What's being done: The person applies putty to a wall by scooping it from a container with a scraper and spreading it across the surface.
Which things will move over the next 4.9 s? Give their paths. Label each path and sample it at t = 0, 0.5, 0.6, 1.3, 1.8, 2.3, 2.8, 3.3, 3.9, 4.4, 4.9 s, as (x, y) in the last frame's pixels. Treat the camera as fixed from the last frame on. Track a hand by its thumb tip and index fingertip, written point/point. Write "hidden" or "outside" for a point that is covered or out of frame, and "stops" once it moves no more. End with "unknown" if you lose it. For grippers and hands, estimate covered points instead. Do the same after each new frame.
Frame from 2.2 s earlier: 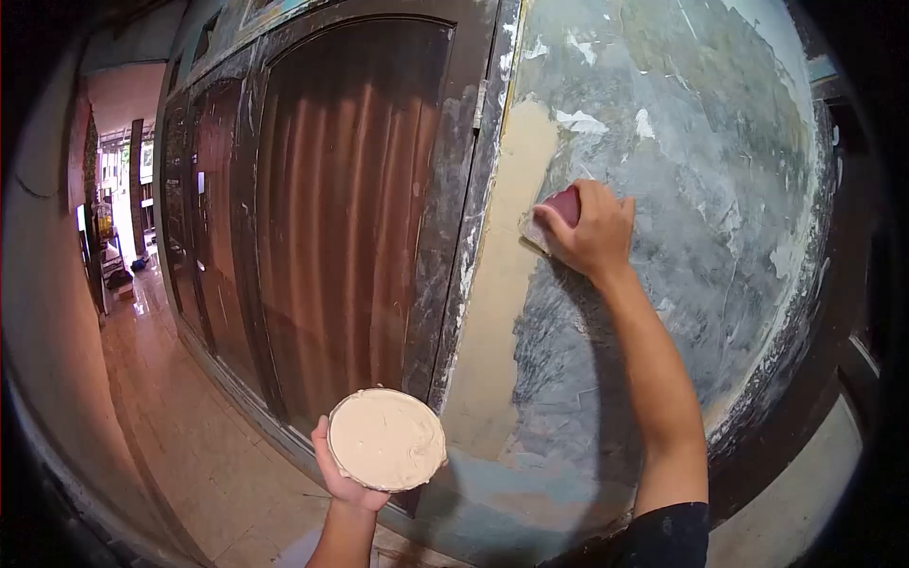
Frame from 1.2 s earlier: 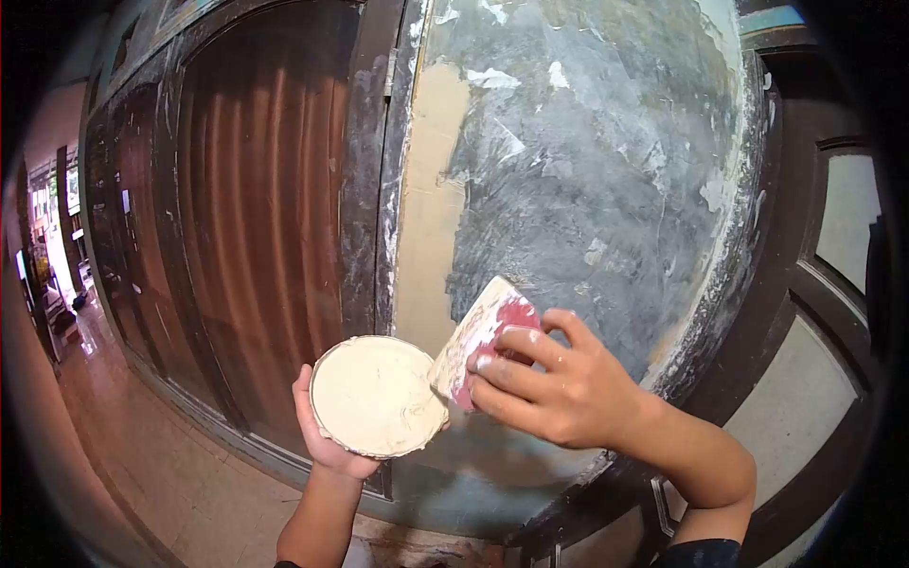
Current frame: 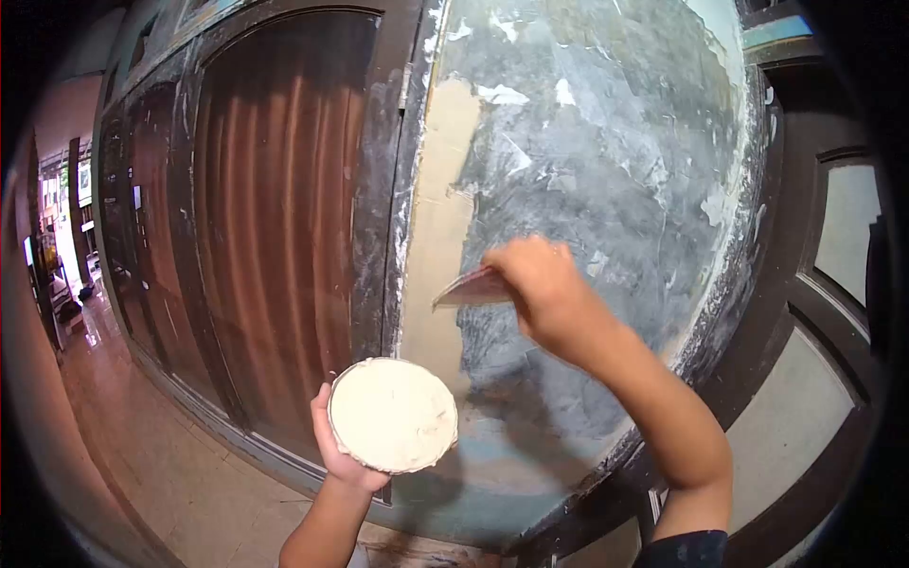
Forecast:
round container of beige putty: (393, 415) (303, 421) (293, 418) (283, 406) (285, 406) (291, 409) (313, 414) (338, 418) (393, 447) (415, 447) (424, 439)
red putty scraper: (479, 288) (476, 176) (478, 165) (469, 176) (491, 147) (479, 181) (499, 174) (453, 319) (483, 412) (496, 424) (506, 430)
left hand: (321, 386)/(385, 366) (229, 406)/(279, 373) (220, 404)/(267, 372) (214, 400)/(256, 367) (218, 397)/(262, 364) (222, 403)/(264, 368) unknown
right hand: (510, 291)/(486, 267) (465, 165)/(492, 147) (468, 159)/(494, 144) (461, 163)/(485, 149) (485, 126)/(513, 123) (475, 161)/(502, 149) (490, 160)/(520, 150) (431, 285)/(444, 277) (463, 384)/(460, 385) (504, 416)/(505, 402) (531, 451)/(514, 440)

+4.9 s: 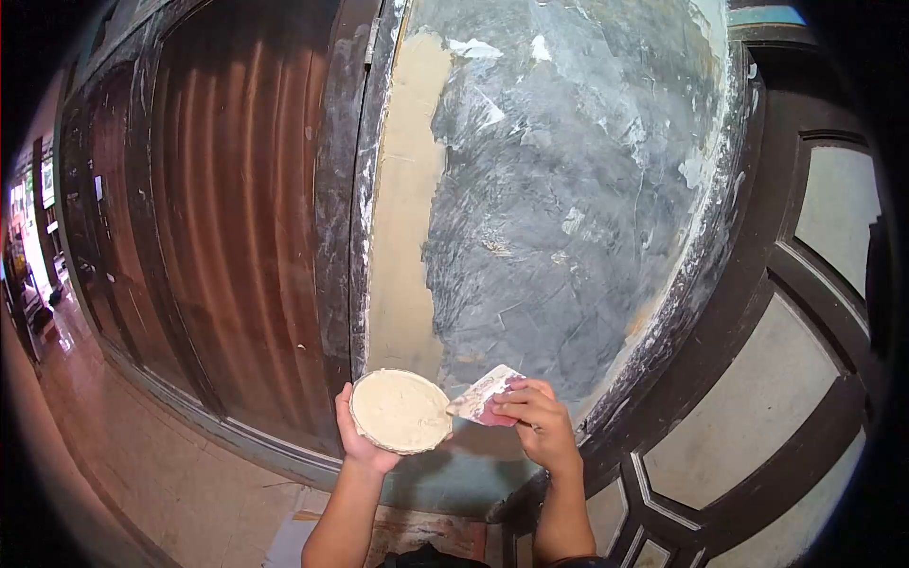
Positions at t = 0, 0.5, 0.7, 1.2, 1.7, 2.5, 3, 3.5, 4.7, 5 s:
round container of beige putty: (401, 410) (405, 410) (407, 407) (394, 411) (363, 433) (330, 435) (330, 447) (335, 447) (345, 445) (341, 442)
red putty scraper: (486, 396) (479, 413) (478, 415) (468, 409) (475, 294) (448, 315) (447, 327) (451, 306) (444, 319) (440, 308)
left hand: (342, 384)/(403, 372) (350, 386)/(402, 375) (354, 383)/(402, 369) (336, 394)/(385, 376) (306, 423)/(346, 401) (277, 429)/(315, 400) (277, 442)/(312, 416) (281, 440)/(318, 414) (292, 439)/(327, 413) (291, 435)/(328, 410)
right hand: (513, 416)/(496, 406) (504, 434)/(483, 426) (505, 436)/(486, 428) (494, 421)/(485, 409) (486, 288)/(496, 266) (447, 309)/(459, 290) (446, 319)/(461, 302) (445, 307)/(461, 290) (443, 313)/(457, 296) (440, 307)/(451, 290)

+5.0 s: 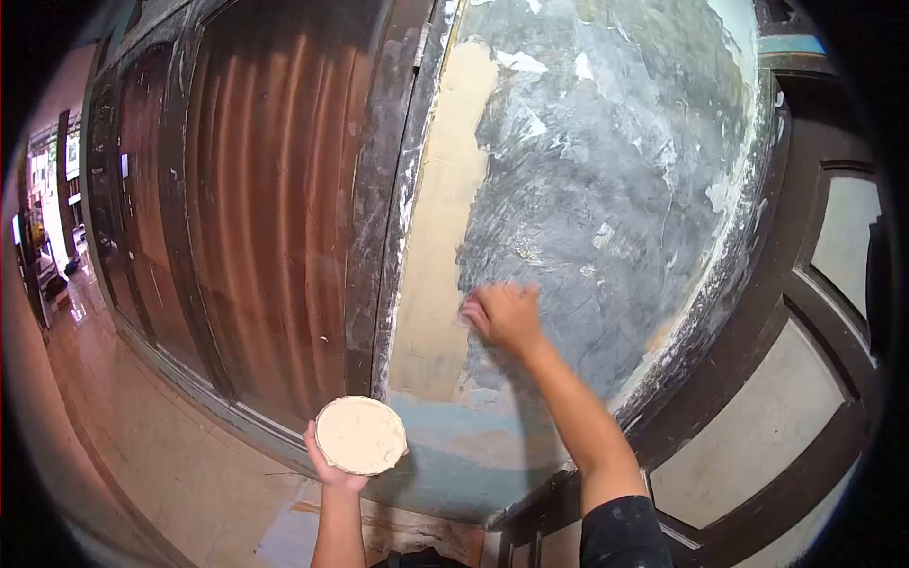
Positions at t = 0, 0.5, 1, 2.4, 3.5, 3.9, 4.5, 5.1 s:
round container of beige putty: (359, 435) (356, 441) (360, 449) (393, 452) (387, 451) (369, 447) (361, 446) (353, 444)
red putty scraper: (469, 311) (459, 358) (447, 399) (461, 436) (441, 411) (430, 356) (420, 353) (431, 346)
left hand: (310, 423)/(349, 402) (303, 429)/(343, 410) (306, 437)/(348, 417) (343, 433)/(387, 420) (339, 432)/(382, 420) (322, 430)/(368, 416) unknown
right hand: (469, 310)/(481, 295) (453, 355)/(464, 344) (444, 384)/(459, 367) (474, 460)/(463, 453) (455, 422)/(452, 412) (437, 355)/(441, 349) (429, 354)/(430, 350) (441, 351)/(441, 345)

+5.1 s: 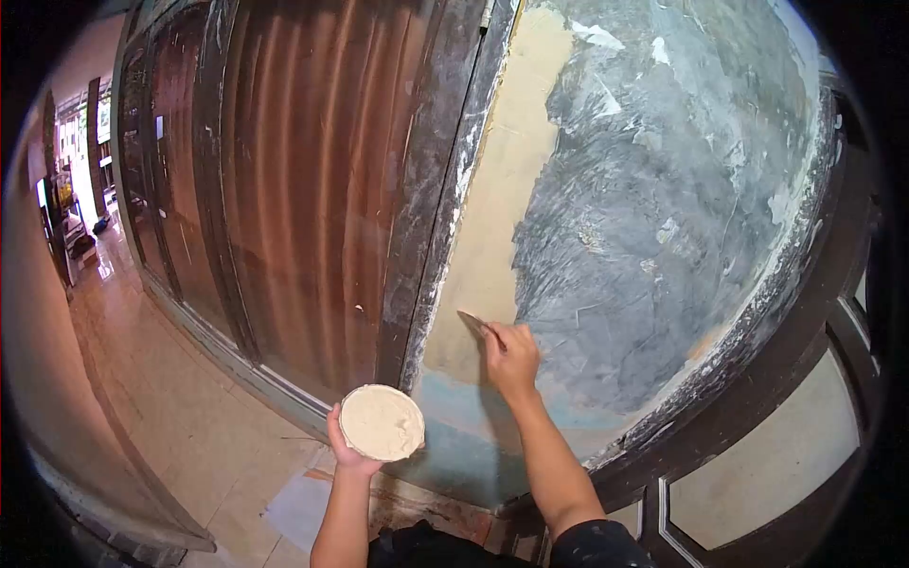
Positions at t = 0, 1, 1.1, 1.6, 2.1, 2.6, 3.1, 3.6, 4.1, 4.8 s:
round container of beige putty: (381, 423) (376, 429) (375, 431) (374, 431) (372, 434) (374, 435) (376, 433) (371, 436) (364, 435) (377, 436)
red putty scraper: (476, 327) (474, 346) (458, 374) (460, 375) (465, 383) (465, 381) (483, 362) (492, 356) (513, 343) (491, 389)
left hand: (332, 406)/(375, 391) (325, 414)/(365, 398) (323, 414)/(365, 397) (321, 415)/(362, 397) (323, 419)/(367, 402) (323, 419)/(363, 402) (324, 417)/(367, 400) (320, 421)/(361, 402) (314, 420)/(357, 402) (325, 421)/(366, 402)
right hand: (486, 334)/(486, 327) (488, 347)/(491, 343) (466, 373)/(469, 368) (475, 372)/(477, 366) (472, 384)/(475, 380) (480, 379)/(484, 375) (496, 369)/(498, 366) (502, 366)/(505, 363) (525, 347)/(528, 345) (511, 368)/(507, 365)

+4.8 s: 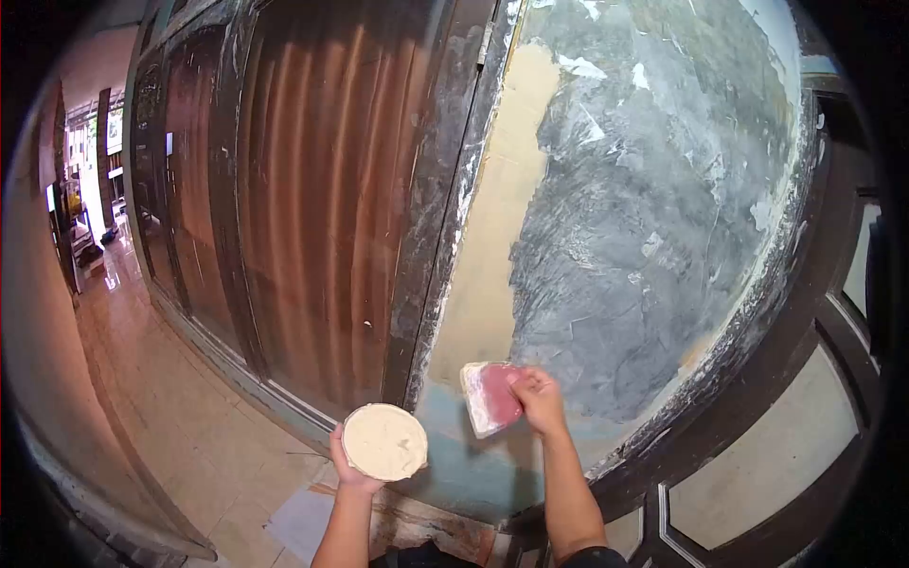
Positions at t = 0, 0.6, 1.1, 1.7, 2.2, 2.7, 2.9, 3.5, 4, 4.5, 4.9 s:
round container of beige putty: (384, 442) (424, 444) (458, 416) (490, 401) (503, 421) (494, 430) (470, 423) (411, 372) (421, 361) (418, 353) (415, 347)
red putty scraper: (491, 396) (515, 431) (541, 418) (560, 415) (564, 420) (568, 351) (562, 287) (537, 249) (537, 250) (550, 232) (550, 237)
left hand: (335, 426)/(374, 410) (378, 422)/(426, 409) (406, 385)/(468, 379) (440, 368)/(492, 360) (451, 399)/(502, 384) (442, 410)/(490, 391) (417, 402)/(469, 386) (356, 345)/(403, 332) (371, 337)/(418, 326) unknown
right hand: (510, 377)/(506, 374) (529, 423)/(529, 423) (557, 441)/(551, 433) (573, 446)/(569, 435) (587, 435)/(583, 425) (588, 348)/(590, 341) (569, 279)/(583, 265) (535, 240)/(557, 226) (533, 242)/(555, 228) (548, 222)/(571, 212) (545, 227)/(570, 217)

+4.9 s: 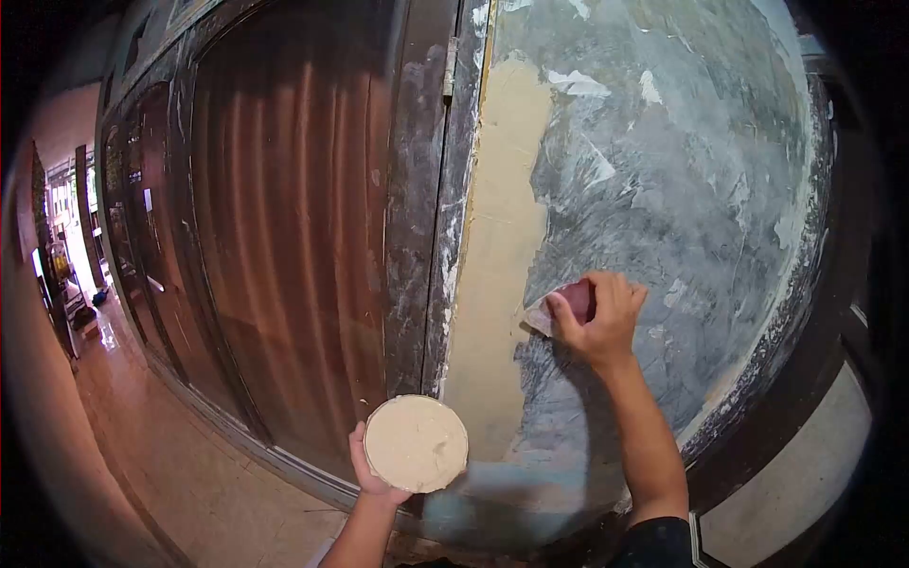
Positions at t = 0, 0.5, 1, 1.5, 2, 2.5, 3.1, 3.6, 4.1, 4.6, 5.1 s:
round container of beige putty: (416, 443) (419, 448) (419, 448) (420, 453) (423, 461) (431, 477) (438, 509) (436, 524) (431, 523) (418, 504) (409, 475)
red putty scraper: (558, 310) (548, 310) (565, 283) (534, 333) (535, 345) (537, 341) (570, 289) (548, 337) (534, 362) (545, 320) (584, 262)
left hand: (356, 423)/(406, 403) (361, 426)/(413, 407) (361, 427)/(413, 408) (363, 432)/(413, 415) (366, 441)/(416, 422) (371, 465)/(421, 443) (375, 505)/(423, 475) (373, 523)/(414, 490) (367, 522)/(412, 490) (356, 494)/(403, 466) (346, 461)/(395, 437)
right hand: (552, 297)/(581, 281) (534, 306)/(561, 292) (559, 268)/(590, 259) (528, 323)/(551, 308) (524, 340)/(551, 322) (527, 341)/(552, 322) (563, 277)/(593, 259) (541, 330)/(564, 309) (525, 359)/(546, 339) (536, 314)/(562, 297) (571, 256)/(600, 241)

